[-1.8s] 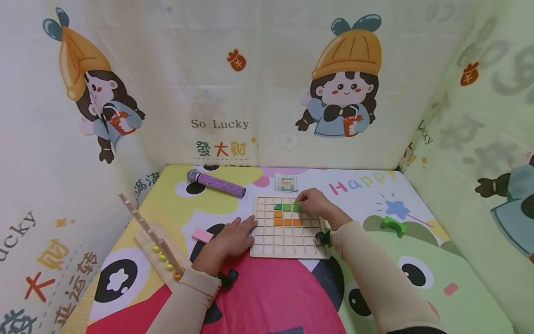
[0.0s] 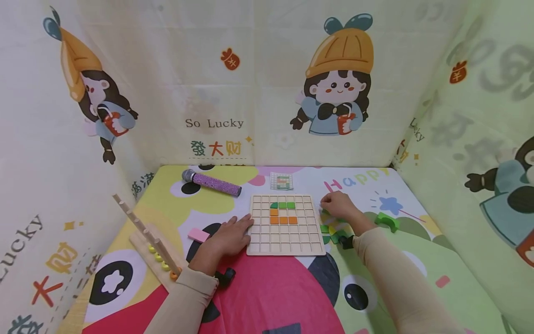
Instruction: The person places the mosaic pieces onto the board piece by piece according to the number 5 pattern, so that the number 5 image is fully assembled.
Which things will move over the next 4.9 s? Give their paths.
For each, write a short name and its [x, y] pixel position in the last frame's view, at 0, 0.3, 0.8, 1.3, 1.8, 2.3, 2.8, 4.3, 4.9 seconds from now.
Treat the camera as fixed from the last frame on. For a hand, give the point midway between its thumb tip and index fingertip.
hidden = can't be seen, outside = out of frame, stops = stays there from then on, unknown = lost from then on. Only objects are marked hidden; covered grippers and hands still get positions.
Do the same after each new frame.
light green square tile: [325, 212] [325, 210] [325, 210] [323, 206] [310, 202] [299, 204] stops
right hand: [321, 205] [327, 210] [327, 211] [323, 206] [310, 202] [300, 204] [299, 204] [329, 232] [330, 233]

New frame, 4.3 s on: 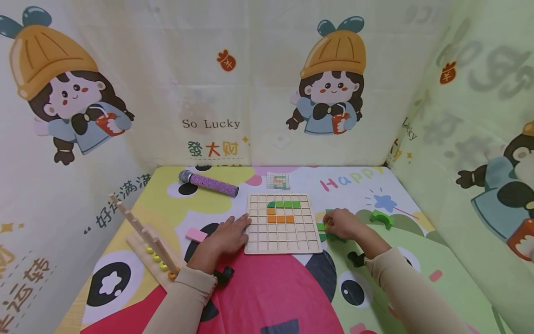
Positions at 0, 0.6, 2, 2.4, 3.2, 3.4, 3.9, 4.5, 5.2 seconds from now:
yellow quarter-circle tile: [327, 226] [327, 227] [297, 217] stops
green square tile: hidden hidden hidden hidden hidden hidden [333, 238] [331, 233] [317, 227]
right hand: [325, 229] [326, 230] [297, 219] [298, 220] [309, 220] [318, 225] [332, 243] [333, 236] [319, 228]

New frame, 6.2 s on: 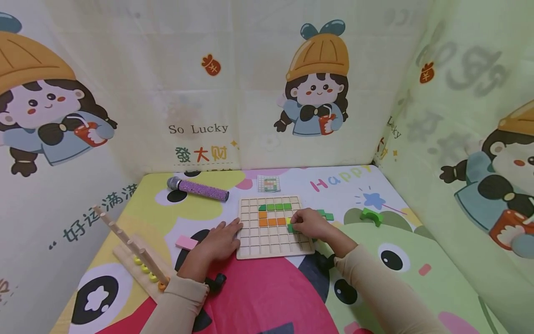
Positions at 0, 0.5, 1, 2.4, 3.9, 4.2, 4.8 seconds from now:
green square tile: [320, 212] [320, 212] [320, 212] [321, 214] [297, 231] [294, 237] [293, 238]
right hand: [292, 228] [291, 230] [293, 230] [324, 215] [299, 231] [298, 238] [296, 239]

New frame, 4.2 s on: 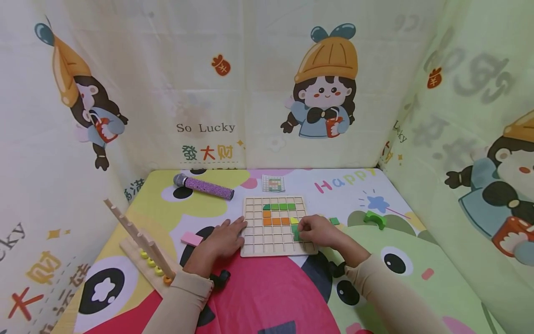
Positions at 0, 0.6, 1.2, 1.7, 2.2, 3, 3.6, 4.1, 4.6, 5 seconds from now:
dark green quarter-circle tile: hidden hidden hidden [318, 237] [319, 236] [317, 234] [300, 243] stops
right hand: [301, 237] [299, 238] [307, 232] [318, 242] [318, 244] [320, 237] [304, 244] [301, 247] [299, 248] [309, 242]

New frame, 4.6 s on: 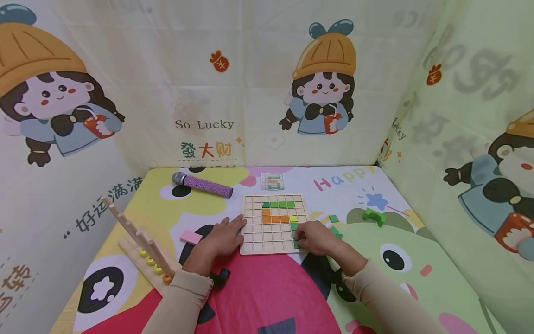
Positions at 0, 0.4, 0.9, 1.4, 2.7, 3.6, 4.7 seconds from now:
green square tile: [334, 219] [334, 219] [333, 218] [334, 218] [291, 241] [287, 244] [289, 245]
right hand: [298, 246] [308, 239] [334, 222] [336, 222] [294, 242] [289, 246] [320, 233]

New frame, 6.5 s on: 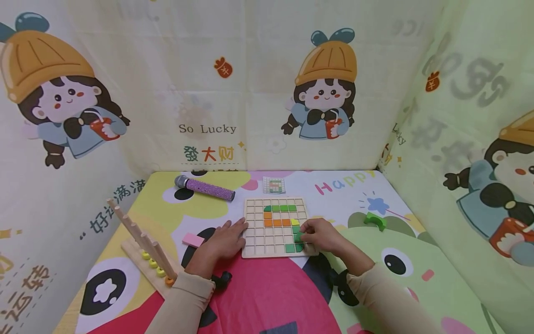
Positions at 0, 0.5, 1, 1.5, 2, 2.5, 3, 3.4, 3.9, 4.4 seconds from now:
green square tile: [299, 238] [283, 244] [279, 246] stops
green rounded tile: [339, 241] [339, 241] [339, 241] [339, 241] [339, 241] [339, 240] [339, 240] [336, 240] [319, 236] [286, 241]
right hand: [301, 239] [284, 247] [279, 248] [280, 249] [297, 246] [332, 242] [342, 245] [340, 244] [319, 238] [286, 242]

